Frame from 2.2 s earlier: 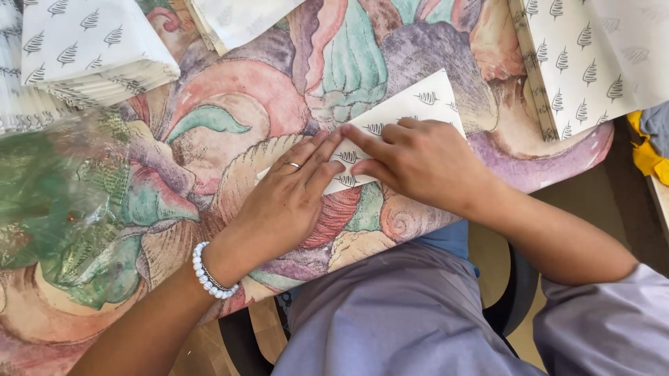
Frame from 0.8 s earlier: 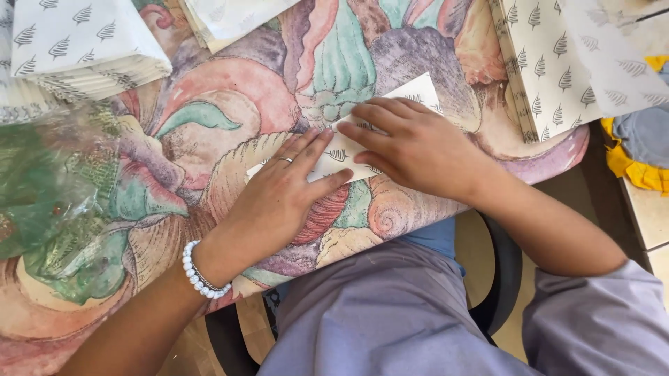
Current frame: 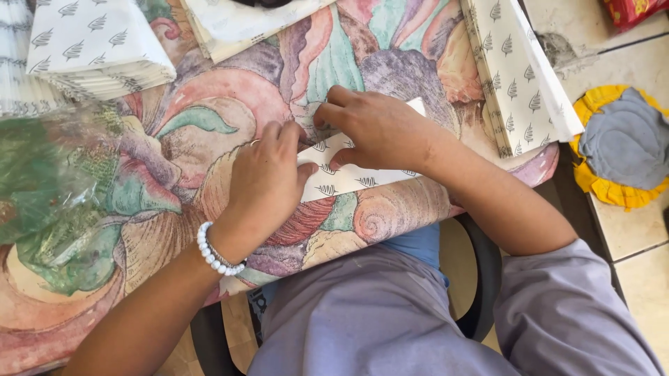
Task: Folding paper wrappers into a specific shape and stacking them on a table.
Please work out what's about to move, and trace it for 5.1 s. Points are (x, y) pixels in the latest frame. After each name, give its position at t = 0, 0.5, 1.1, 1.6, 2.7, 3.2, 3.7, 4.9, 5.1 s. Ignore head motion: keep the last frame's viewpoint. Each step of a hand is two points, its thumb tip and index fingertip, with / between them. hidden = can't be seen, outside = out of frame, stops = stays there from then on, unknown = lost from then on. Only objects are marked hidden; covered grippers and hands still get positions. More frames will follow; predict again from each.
leaf-print folded paper wrapper: (343, 165) (376, 175) (361, 140) (349, 146) (343, 166) (320, 163) (329, 150) (318, 96) (318, 96)
leaf-print folded paper wrapper: hidden hidden hidden hidden hidden hidden (483, 198) (433, 192) (327, 138)
leaf-print folded paper wrapper: hidden hidden hidden hidden hidden hidden (434, 100) (350, 147) hidden
left hand: (313, 169)/(301, 140) (319, 183)/(302, 200) (295, 160)/(297, 126) (289, 157)/(301, 147) (277, 159)/(260, 147) (260, 156)/(268, 151) (288, 182)/(277, 173) (281, 175)/(276, 149) (281, 176)/(268, 139)
right hand: (331, 173)/(327, 128) (417, 162)/(430, 161) (374, 185)/(375, 156) (387, 157)/(393, 107) (433, 120)/(434, 72) unknown

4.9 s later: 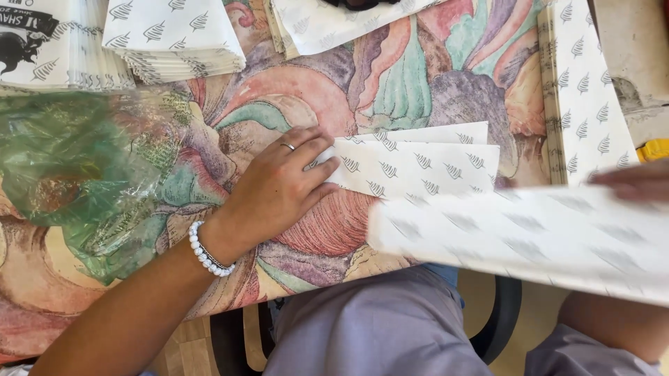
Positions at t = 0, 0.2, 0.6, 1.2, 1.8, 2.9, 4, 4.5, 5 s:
leaf-print folded paper wrapper: (517, 238) (463, 186) (427, 157) (427, 160) (427, 160) (427, 160) hidden hidden hidden
leaf-print folded paper wrapper: hidden hidden hidden (583, 92) (586, 89) (408, 164) (448, 172) (478, 165) (499, 159)
left hand: (336, 187)/(336, 160) (335, 187)/(332, 149) (333, 165)/(356, 137) (334, 181)/(355, 165) (338, 184)/(362, 173) (329, 162)/(344, 149) (316, 146)/(334, 144) (341, 170)/(336, 161) (335, 168)/(341, 115)
right hand: (631, 230)/(590, 179) (525, 171)/(504, 155) (490, 150)/(460, 155) (557, 138)/(597, 101) (591, 122)/(609, 106) (447, 124)/(444, 122) (628, 175)/(600, 146) unknown

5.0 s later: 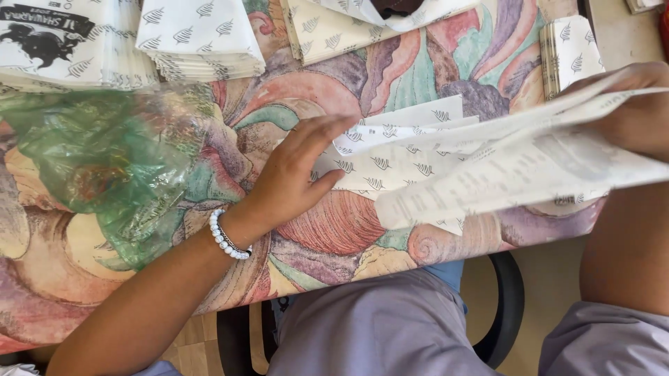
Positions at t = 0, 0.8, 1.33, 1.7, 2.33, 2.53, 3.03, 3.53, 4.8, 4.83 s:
leaf-print folded paper wrapper: (502, 167) (443, 156) (487, 167) (533, 194) (403, 170) (405, 166) (405, 166) (405, 166) hidden hidden
leaf-print folded paper wrapper: hidden hidden hidden hidden (608, 104) (608, 104) (608, 104) (608, 104) (419, 195) (416, 192)
left hand: (345, 170)/(354, 120) (325, 146)/(347, 138) (356, 190)/(354, 164) (354, 188)/(352, 164) (360, 195)/(354, 175) (353, 188)/(377, 164) (362, 195)/(361, 168) (367, 189)/(372, 163) (360, 219)/(375, 144) (357, 220)/(373, 146)
right hand: (564, 126)/(554, 112) (548, 134)/(543, 127) (619, 184)/(554, 152) (632, 229)/(604, 177) (509, 182)/(483, 148) (547, 149)/(587, 115) (635, 199)/outside (627, 174)/(655, 162) (492, 174)/(469, 169) (490, 166)/(470, 158)

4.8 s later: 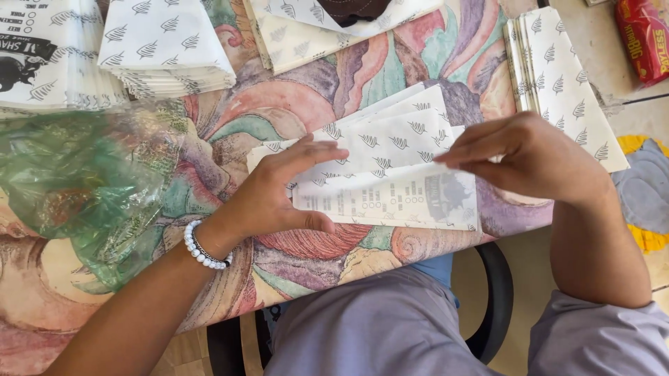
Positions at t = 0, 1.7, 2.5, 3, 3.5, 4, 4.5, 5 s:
leaf-print folded paper wrapper: (387, 196) (440, 164) (436, 154) (433, 149) (394, 153) (396, 157) (396, 157) hidden
leaf-print folded paper wrapper: hidden hidden (551, 84) (551, 84) (551, 84) (580, 84) (503, 125) (412, 183)
left hand: (332, 228)/(343, 154) (333, 178)/(320, 111) (335, 195)/(335, 169) (334, 187)/(332, 177) (332, 189)/(346, 167) (330, 185)/(346, 172) (335, 194)/(326, 111) (324, 175)/(330, 170)
right hand: (457, 166)/(437, 160) (530, 129)/(527, 113) unknown

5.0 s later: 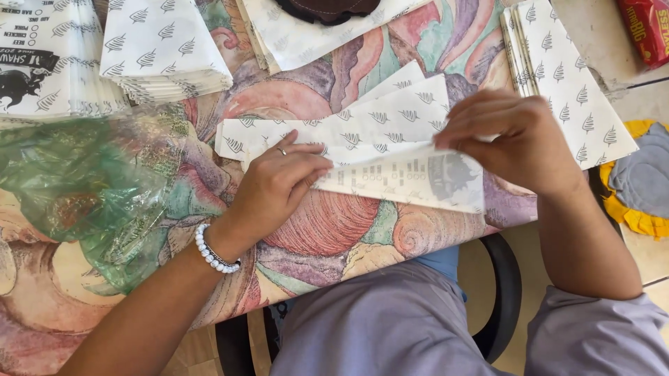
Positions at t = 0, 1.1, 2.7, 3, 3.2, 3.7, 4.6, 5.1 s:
leaf-print folded paper wrapper: (402, 175) (406, 146) (508, 157) (500, 200) (432, 149) (401, 133) hidden hidden
leaf-print folded paper wrapper: hidden hidden (540, 61) (540, 61) (540, 61) (540, 61) (382, 155) (375, 140)
left hand: (323, 173)/(328, 167) (315, 159)/(302, 147) (319, 186)/(316, 156) (318, 176)/(314, 157) (332, 198)/(310, 126) (333, 184)/(331, 161) (327, 189)/(334, 137) (312, 152)/(302, 151)
right hand: (441, 146)/(438, 137) (478, 108)/(488, 95) (607, 161)/(566, 132) (631, 152)/(604, 142) (565, 134)/(511, 108) (548, 115)/(591, 86) (436, 164)/(432, 156) (442, 122)/outside

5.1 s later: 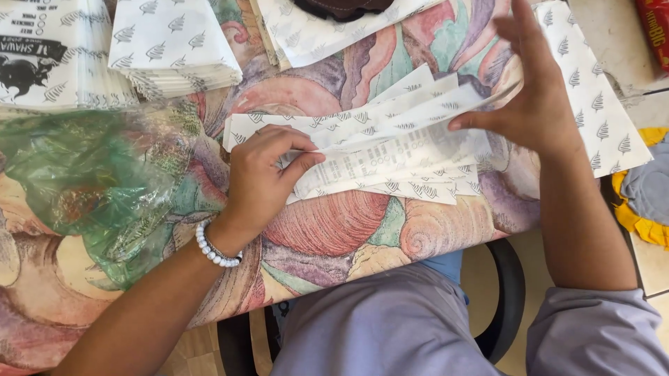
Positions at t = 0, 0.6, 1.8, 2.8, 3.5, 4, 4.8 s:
leaf-print folded paper wrapper: (392, 146) (407, 131) (425, 163) (552, 249) (403, 133) hidden hidden
pile of folded paper wrappers: hidden hidden hidden (375, 155) (379, 159) (377, 177) (375, 190)
left hand: (324, 154)/(314, 153) (320, 161)/(315, 149) (342, 207)/(322, 111) (340, 175)/(325, 174) (363, 148)/(322, 148) (351, 183)/(352, 110) (347, 217)/(359, 139)
right hand: (457, 127)/(522, 4) (480, 96)/(497, 79) (478, 103)/(484, 87) outside/(635, 155) (457, 217)/(433, 168) (369, 162)/(355, 97) (370, 183)/(368, 156)

